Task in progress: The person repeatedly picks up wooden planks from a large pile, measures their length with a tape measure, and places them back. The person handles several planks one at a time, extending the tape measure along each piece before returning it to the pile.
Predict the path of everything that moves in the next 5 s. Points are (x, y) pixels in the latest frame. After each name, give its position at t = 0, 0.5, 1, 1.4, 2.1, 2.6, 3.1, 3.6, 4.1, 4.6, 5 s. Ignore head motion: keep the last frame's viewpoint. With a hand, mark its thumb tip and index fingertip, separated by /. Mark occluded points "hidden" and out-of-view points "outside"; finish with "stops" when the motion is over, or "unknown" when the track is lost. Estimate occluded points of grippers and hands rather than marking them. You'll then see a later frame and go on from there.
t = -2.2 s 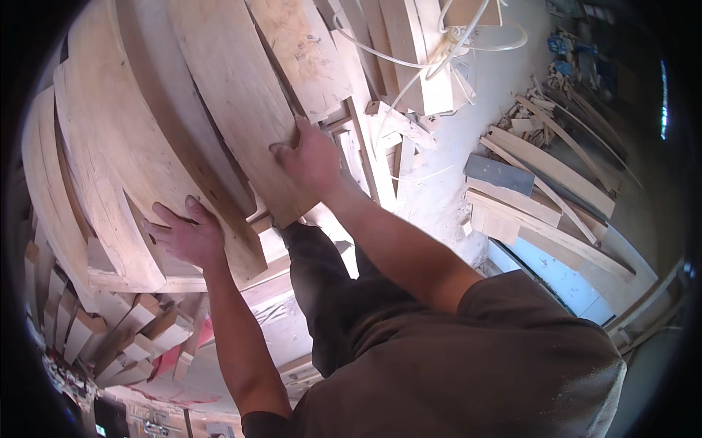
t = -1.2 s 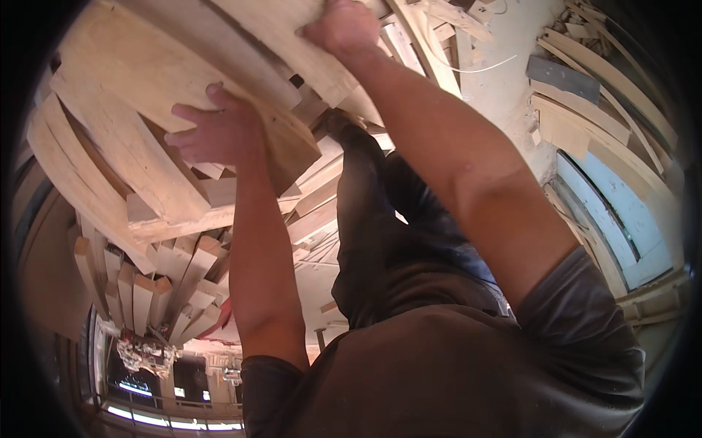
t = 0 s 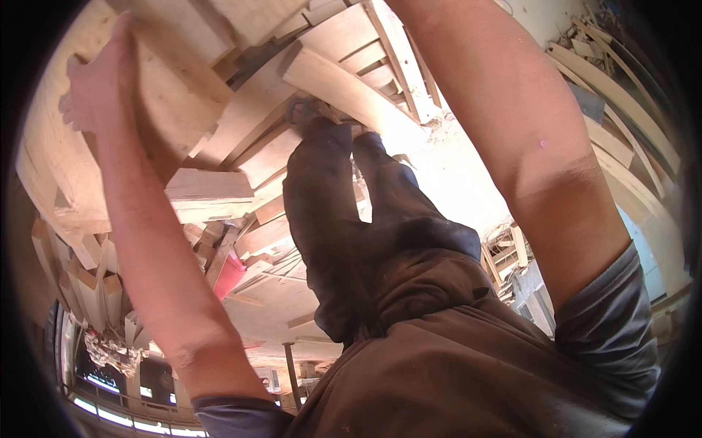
yellow tape measure: hidden (498, 132) (456, 235) (450, 305) (478, 214) (508, 201) (534, 189) hidden hidden hidden hidden
right hand: outside (477, 114)/(486, 99) (445, 224)/(451, 216) (444, 289)/(447, 291) (474, 210)/(477, 204) (487, 234)/(486, 236) (535, 181)/(533, 178) (534, 163)/(535, 167) (562, 157)/(564, 158) stops

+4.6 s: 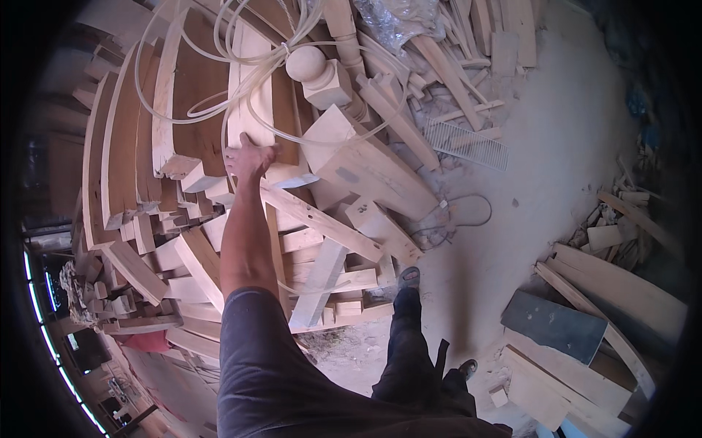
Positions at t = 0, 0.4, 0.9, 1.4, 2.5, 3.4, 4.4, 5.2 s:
thick pale wooden plank: (259, 93) (262, 109) (268, 178) (289, 240) (316, 320) (302, 292) (277, 334) (280, 341)
yellow tape measure: hidden hidden (449, 352) (385, 323) (400, 379) (372, 388) (342, 401) outside
left hand: (279, 148)/(244, 137) (284, 185)/(247, 171) (325, 306)/(285, 292) (370, 359)/(331, 352) (373, 407)/(342, 386) (336, 370)/(332, 362) (294, 379)/(304, 371) outside
right hand: (488, 413)/(490, 413) (495, 416)/(497, 415) (437, 341)/(435, 329) (370, 317)/(363, 312) (387, 374)/(388, 365) (360, 377)/(367, 373) (328, 394)/(329, 382) outside/(413, 432)

